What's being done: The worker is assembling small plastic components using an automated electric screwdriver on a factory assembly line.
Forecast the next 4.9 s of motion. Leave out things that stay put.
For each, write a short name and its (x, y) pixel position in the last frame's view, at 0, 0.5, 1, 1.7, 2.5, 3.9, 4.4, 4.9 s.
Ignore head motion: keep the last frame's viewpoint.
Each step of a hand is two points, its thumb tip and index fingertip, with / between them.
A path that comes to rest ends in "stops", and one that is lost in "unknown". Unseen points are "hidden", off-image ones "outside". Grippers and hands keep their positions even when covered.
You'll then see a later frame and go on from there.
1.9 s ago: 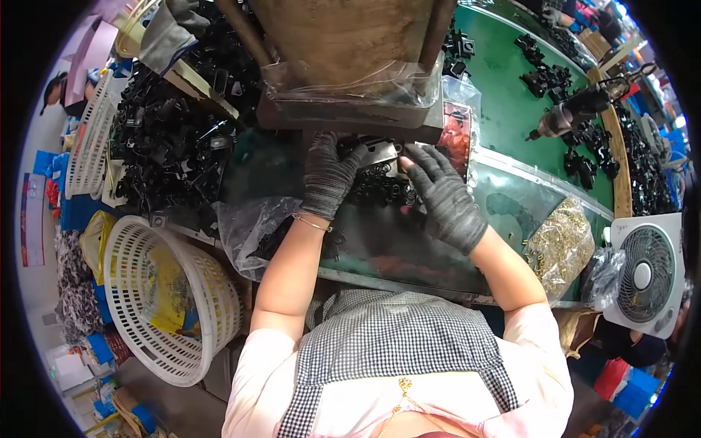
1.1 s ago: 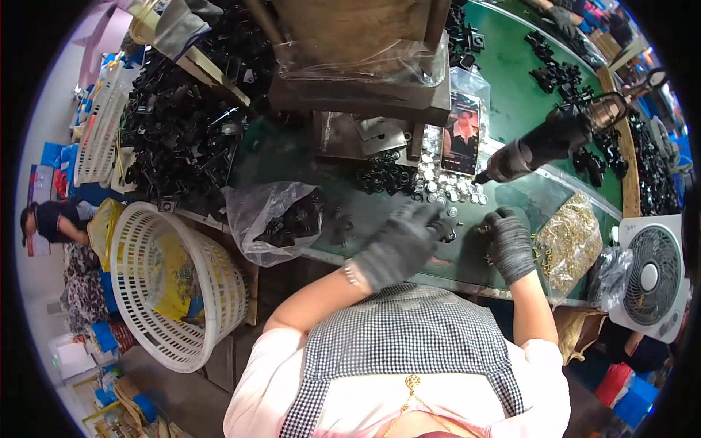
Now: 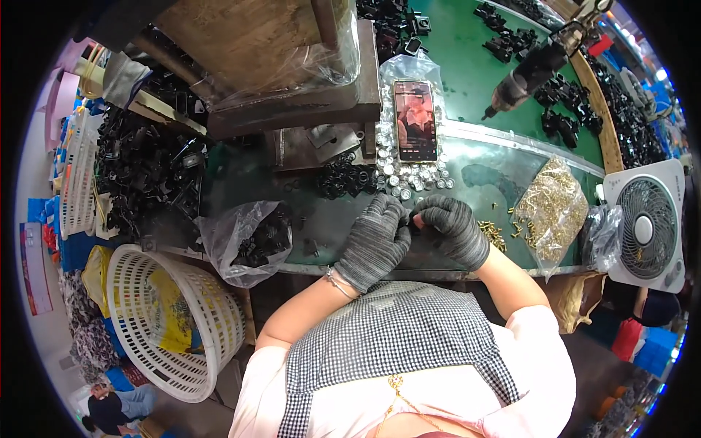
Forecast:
black electric screwdriver: (537, 70) (537, 70) (490, 133) (470, 134) (506, 45) stops
black plastic latch housing: (412, 222) (415, 224) (427, 218) (429, 219) (414, 222) hidden hidden hidden
black plastic latch housing: hidden hidden hidden hidden hidden (371, 210) (367, 205) (336, 181)
left hand: (401, 226)/(402, 215) (409, 227)/(405, 218) (419, 216)/(422, 203) (420, 216)/(426, 203) (333, 144)/(324, 132) (366, 235)/(357, 215) (360, 229)/(353, 209) (340, 195)/(326, 177)
right hand: (429, 229)/(418, 216) (476, 182)/(502, 165) (439, 173)/(443, 142) (422, 173)/(437, 150) (423, 244)/(414, 204) (383, 202)/(385, 195) (377, 207)/(372, 200) (359, 194)/(335, 163)

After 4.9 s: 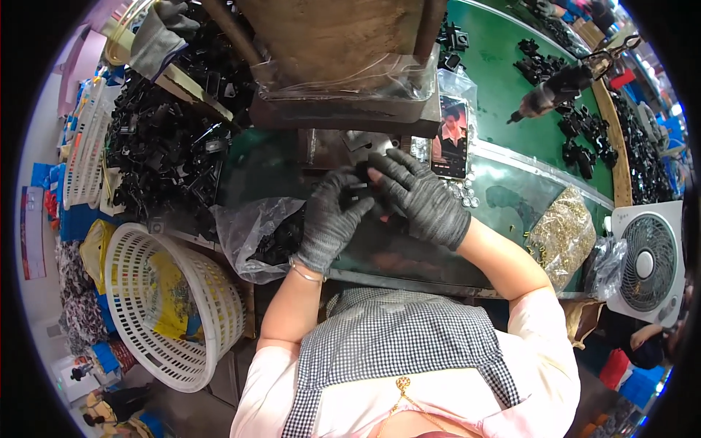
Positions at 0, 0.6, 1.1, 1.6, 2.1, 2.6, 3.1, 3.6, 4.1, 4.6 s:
black electric screwdriver: (563, 85) (563, 85) (563, 85) (563, 85) (563, 85) (577, 143) (541, 170) (541, 173) (525, 177) (543, 174)
black plastic latch housing: (360, 186) (346, 146) (443, 230) (416, 231) (429, 233) (434, 233) (454, 232) (456, 234) (459, 227) hidden
left hand: (367, 202)/(356, 182) (356, 147)/(344, 138) (431, 240)/(436, 226) (322, 230)/(330, 215) (423, 238)/(427, 224) (439, 230)/(440, 219) (452, 229)/(462, 216) (452, 229)/(462, 217) (456, 232)/(467, 206) (223, 197)/(210, 197)
right hand: (389, 204)/(372, 170) (443, 212)/(443, 178) (457, 236)/(453, 223) (469, 228)/(467, 223) (442, 229)/(436, 224) (538, 139)/(573, 131) (499, 188)/(490, 161) (506, 195)/(490, 167) (515, 189)/(494, 165) (519, 173)/(520, 153)

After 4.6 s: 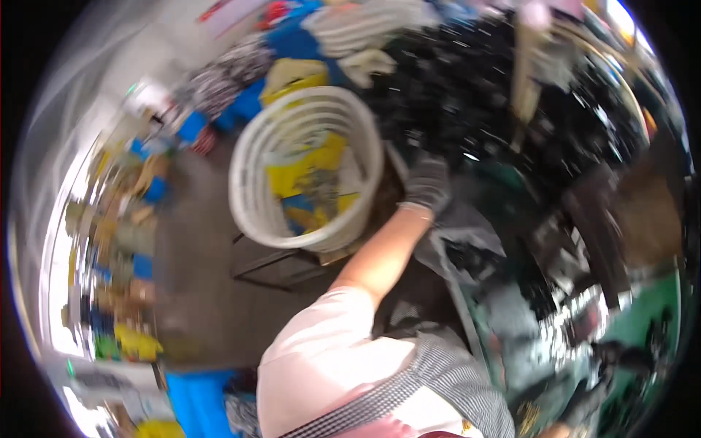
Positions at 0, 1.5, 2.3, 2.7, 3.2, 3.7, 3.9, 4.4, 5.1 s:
black plastic latch housing: hidden (527, 319) (524, 319) (540, 304) (556, 261) (552, 249) (558, 256) (517, 337) (517, 337)
left hand: (450, 177)/(441, 165) (507, 340)/(519, 324) (509, 332)/(516, 314) (527, 322)/(534, 303) (554, 268)/(556, 252) (556, 255)/(555, 239) (555, 262)/(554, 253) (498, 280)/(510, 273) (492, 273)/(503, 251)
right hand: (587, 377)/(601, 366) (543, 321)/(547, 318) (532, 332)/(533, 328) (529, 334)/(545, 310) (545, 324)/(581, 286) (541, 373)/(563, 357) (533, 395)/(546, 385) (529, 393)/(530, 391) (527, 382)/(528, 382)

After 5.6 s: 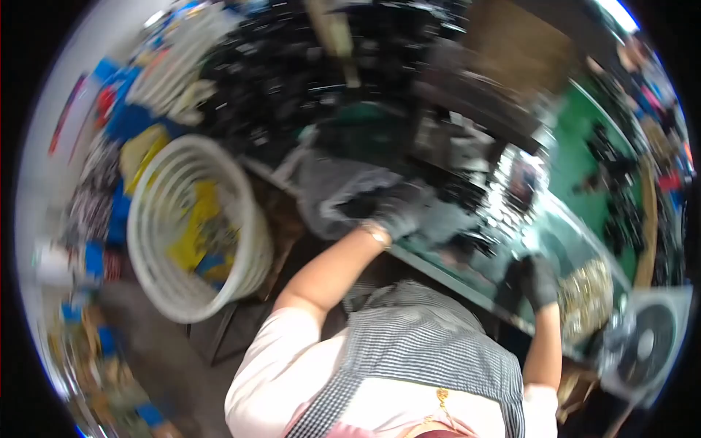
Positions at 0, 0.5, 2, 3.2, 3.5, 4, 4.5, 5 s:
black electric screwdriver: (608, 175) (608, 175) (592, 209) (624, 148) stops
black plastic latch housing: (476, 242) (490, 252) (510, 264) hidden hidden hidden hidden hidden
black plastic latch housing: hidden hidden hidden (448, 210) (462, 206) (466, 222) (467, 208) (465, 147)
left hand: (428, 209)/(428, 200) (489, 246)/(496, 235) (507, 258)/(518, 249) (427, 196)/(440, 190) (442, 223)/(438, 203) (447, 254)/(444, 231) (449, 232)/(448, 213) (468, 157)/(454, 144)
right hand: (521, 269)/(524, 269) (504, 251)/(503, 252) (552, 223)/(553, 212) (526, 255)/(523, 243) (525, 258)/(524, 244) (478, 234)/(477, 229) (468, 220)/(467, 200) (483, 213)/(488, 175)

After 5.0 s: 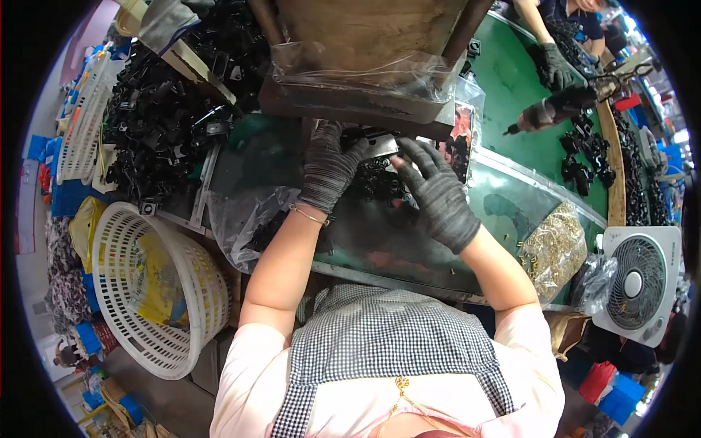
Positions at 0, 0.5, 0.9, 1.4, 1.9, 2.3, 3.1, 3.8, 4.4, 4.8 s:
black electric screwdriver: (561, 106) (561, 106) (561, 106) (561, 106) (561, 106) (577, 106) (528, 174) (572, 107) stops
black plastic latch housing: (355, 139) (377, 142) (433, 244) (433, 244) (449, 250) (475, 231) (467, 232) hidden hidden hidden
black plastic latch housing: hidden hidden hidden hidden hidden hidden hidden hidden (367, 231) (388, 229)
left hand: (370, 141)/(351, 130) (368, 152)/(363, 143) (399, 242)/(406, 226) (394, 237)/(397, 217) (434, 249)/(436, 240) (458, 232)/(466, 219) (460, 234)/(474, 213) (192, 190)/(179, 170) (370, 240)/(359, 222) (382, 250)/(376, 233)
right hand: (404, 199)/(397, 158) (457, 273)/(454, 261) (469, 263)/(466, 255) (461, 252)/(459, 244) (445, 245)/(441, 234) (553, 112)/(563, 103) (509, 197)/(497, 172) (466, 224)/(467, 209) (445, 234)/(440, 222) (412, 206)/(406, 199)

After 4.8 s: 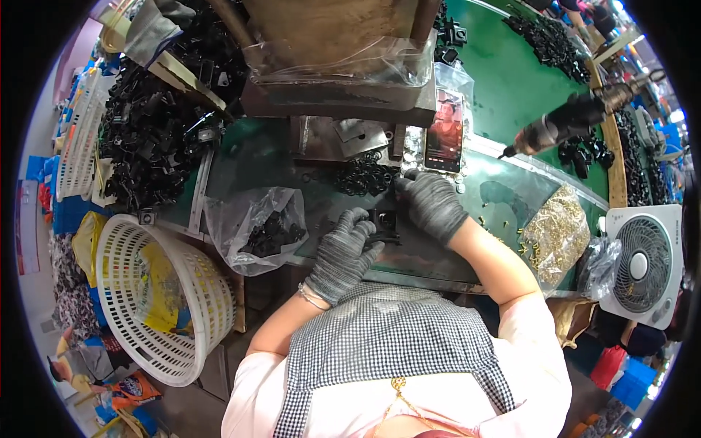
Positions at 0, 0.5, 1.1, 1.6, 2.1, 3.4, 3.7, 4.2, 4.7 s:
black electric screwdriver: (566, 120) (566, 120) (566, 120) (566, 120) (566, 120) (566, 120) (548, 128) (513, 168) (530, 150)
black plastic latch housing: (382, 223) (381, 209) (345, 135) (344, 134) (414, 231) (425, 234) (448, 229) (448, 231) (437, 225)
left hand: (377, 245)/(370, 228) (375, 224)/(366, 205) (359, 130)/(338, 116) (347, 137)/(335, 127) (377, 224)/(388, 208) (421, 230)/(427, 214) (442, 229)/(450, 213) (441, 230)/(451, 216) (435, 218)/(439, 203)
right hand: (405, 198)/(398, 191) (396, 204)/(382, 188) (402, 188)/(401, 137) (478, 217)/(481, 202) (478, 228)/(476, 222) (453, 222)/(458, 207) (526, 147)/(541, 118) (468, 191)/(481, 166) (484, 185)/(494, 156)

